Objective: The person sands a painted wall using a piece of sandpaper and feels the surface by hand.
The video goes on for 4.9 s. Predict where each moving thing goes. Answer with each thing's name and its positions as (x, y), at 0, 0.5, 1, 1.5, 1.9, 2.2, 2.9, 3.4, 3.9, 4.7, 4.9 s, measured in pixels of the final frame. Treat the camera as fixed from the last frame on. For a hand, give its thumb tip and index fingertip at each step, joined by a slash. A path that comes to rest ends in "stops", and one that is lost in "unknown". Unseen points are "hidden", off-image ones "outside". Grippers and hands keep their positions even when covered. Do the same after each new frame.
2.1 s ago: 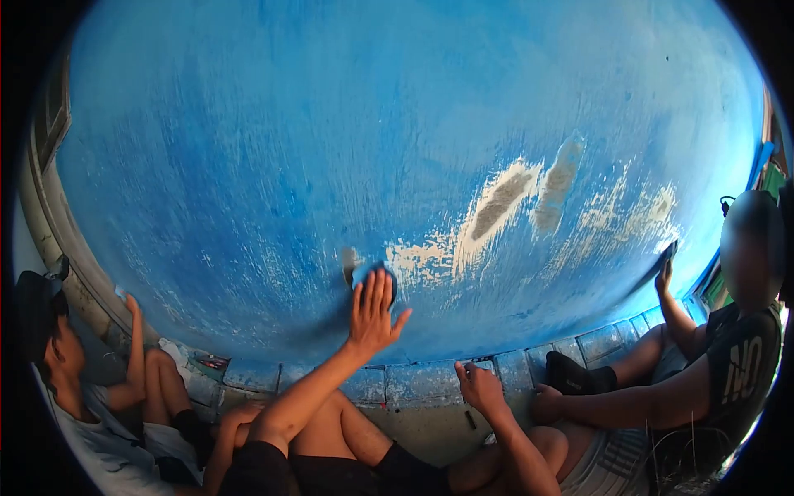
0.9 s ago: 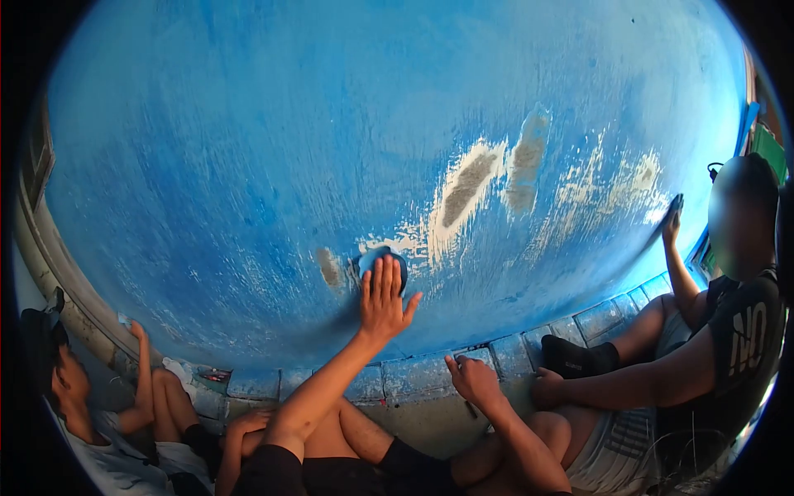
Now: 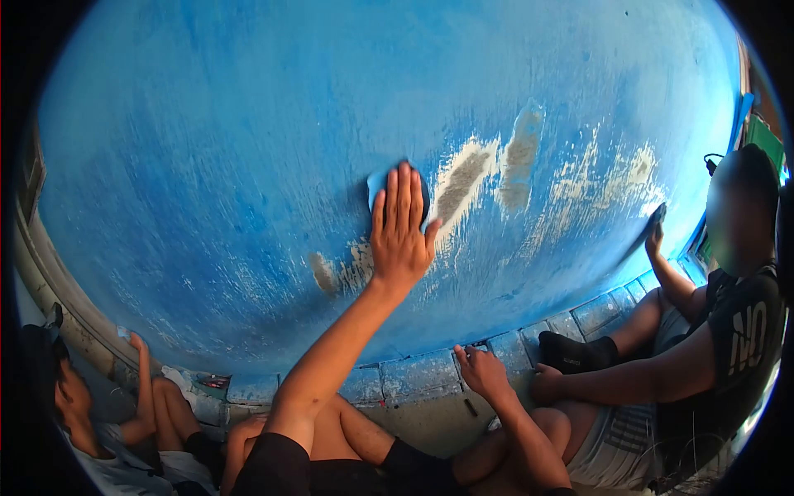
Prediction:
blue piece of sandpaper: (397, 193) (397, 165) (403, 186) (395, 209) (404, 236) (405, 273) (405, 275) (405, 276) hidden hidden hidden
left hand: (438, 223)/(415, 181) (441, 201)/(418, 158) (440, 223)/(420, 183) (434, 240)/(411, 203) (435, 257)/(417, 221) (431, 286)/(416, 254) (431, 294)/(419, 265) (429, 294)/(418, 264) unknown

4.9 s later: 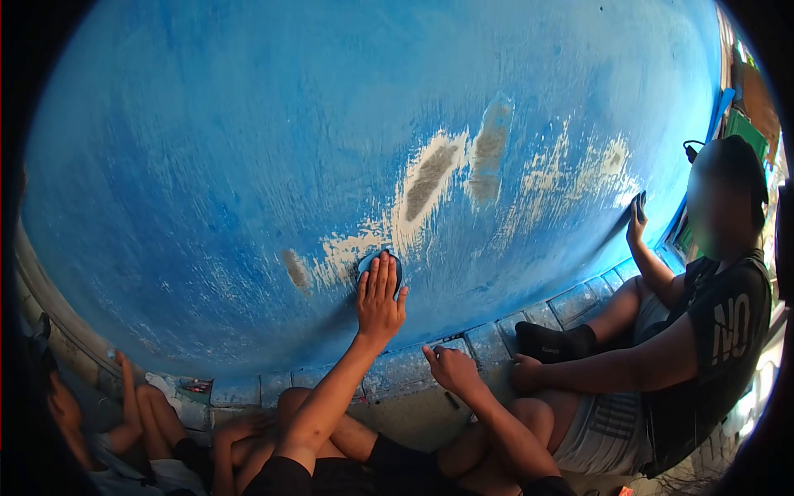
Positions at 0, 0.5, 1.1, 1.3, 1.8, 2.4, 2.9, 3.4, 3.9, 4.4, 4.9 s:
blue piece of sandpaper: hidden (379, 270) (379, 271) (379, 271) (368, 270) (352, 272) (344, 274) (337, 275) (336, 274) (336, 272) hidden
right hand: (425, 349)/(438, 362) (420, 364)/(432, 364) (420, 371)/(430, 364) (420, 371)/(431, 364) (420, 371)/(430, 365) stops

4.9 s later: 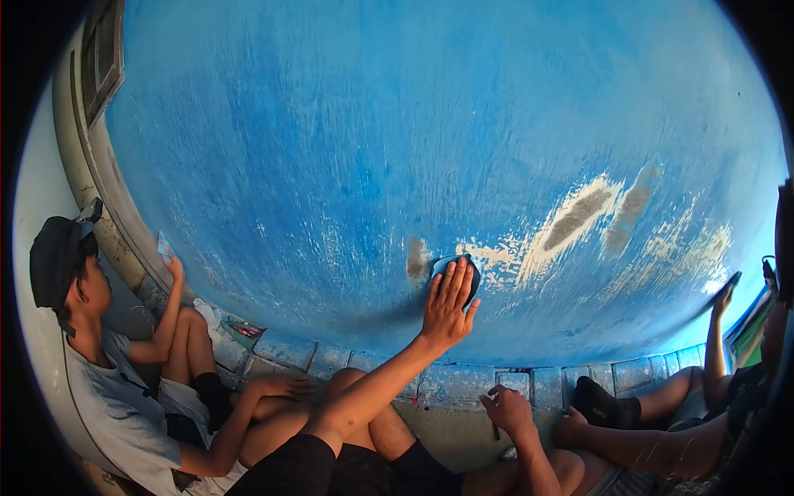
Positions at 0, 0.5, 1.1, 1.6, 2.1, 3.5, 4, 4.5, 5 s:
blue piece of sandpaper: hidden hidden (455, 276) (454, 277) (453, 278) (453, 279) (449, 342) (462, 357) (463, 380)
right hand: (483, 399)/(493, 396) (482, 399)/(492, 395) (482, 400)/(492, 395) (481, 400)/(491, 396) (480, 400)/(491, 396) (479, 400)/(490, 396) (486, 395)/(495, 391) (506, 367)/(491, 372) (496, 369)/(482, 379)

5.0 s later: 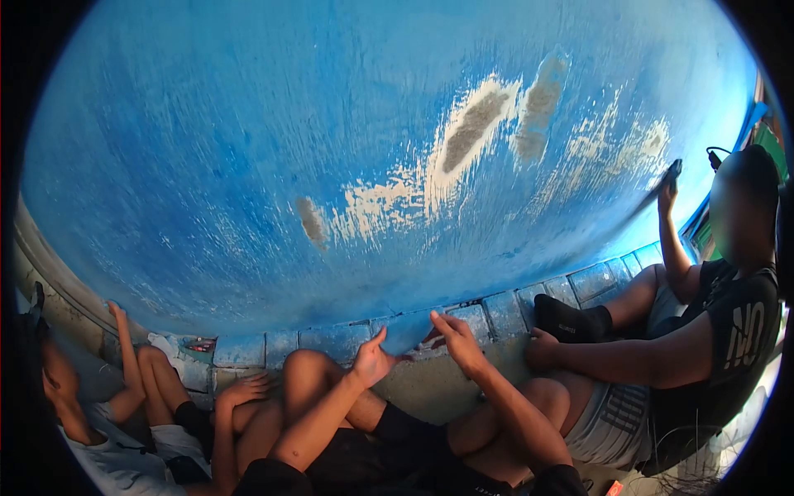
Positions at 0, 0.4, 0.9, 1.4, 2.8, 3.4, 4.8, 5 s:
blue piece of sandpaper: (406, 332) (413, 347) (409, 340) (518, 229) (431, 165) (421, 153) (412, 167) (411, 197)
left hand: (381, 324)/(405, 320) (391, 334)/(409, 334) (381, 324)/(408, 325) (385, 319)/(406, 333) (399, 322)/(415, 339) (408, 324)/(420, 340) (421, 340)/(429, 351) (424, 342)/(427, 353)
right hand: (434, 312)/(425, 326) (424, 313)/(413, 336) (431, 313)/(413, 330) (525, 243)/(507, 238) (404, 191)/(415, 153) (392, 175)/(406, 136) (383, 194)/(395, 157) (385, 220)/(395, 187)

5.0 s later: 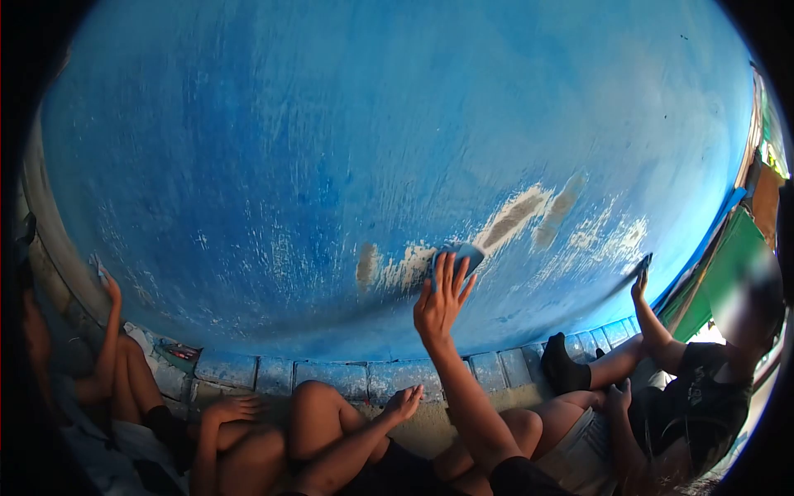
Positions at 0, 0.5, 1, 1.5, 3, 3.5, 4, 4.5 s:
blue piece of sandpaper: (457, 262) (473, 238) (483, 219) (475, 221) (461, 255) (461, 255) (427, 268) (428, 258)
left hand: (421, 386)/(420, 397) (421, 385)/(418, 397) (399, 370)/(406, 384) (412, 383)/(407, 391) (419, 391)/(412, 394) stops
right hand: (432, 276)/(445, 251) (447, 254)/(460, 228) (450, 237)/(466, 211) (455, 232)/(465, 201) (437, 269)/(450, 244) (437, 270)/(450, 244) (404, 289)/(411, 264) (404, 276)/(413, 249)

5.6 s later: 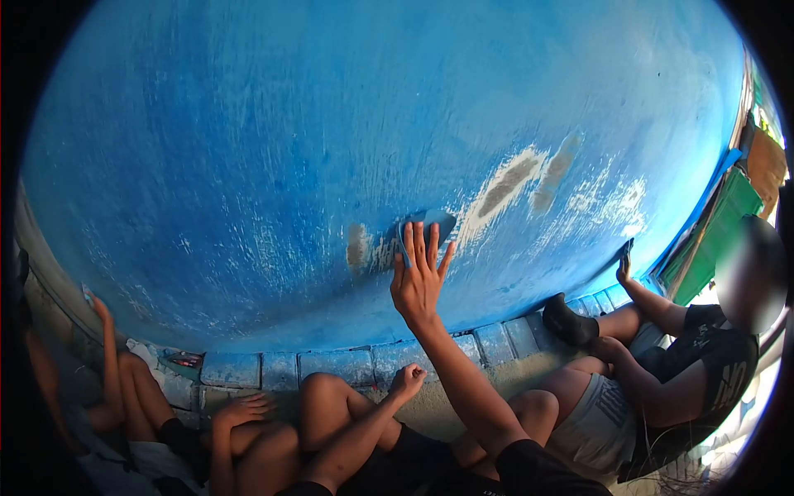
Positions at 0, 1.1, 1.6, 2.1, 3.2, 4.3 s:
blue piece of sandpaper: (424, 233) (453, 261) (458, 261) (481, 235) (445, 361) (440, 355)
left hand: (425, 372)/(419, 375) (425, 372)/(418, 375) (425, 372)/(418, 375) (423, 370)/(418, 376) (378, 358)/(390, 369) (375, 359)/(395, 356)
right hand: (402, 257)/(411, 228) (431, 274)/(444, 248) (437, 271)/(449, 246) (464, 245)/(479, 218) (464, 364)/(449, 361) (464, 367)/(441, 355)

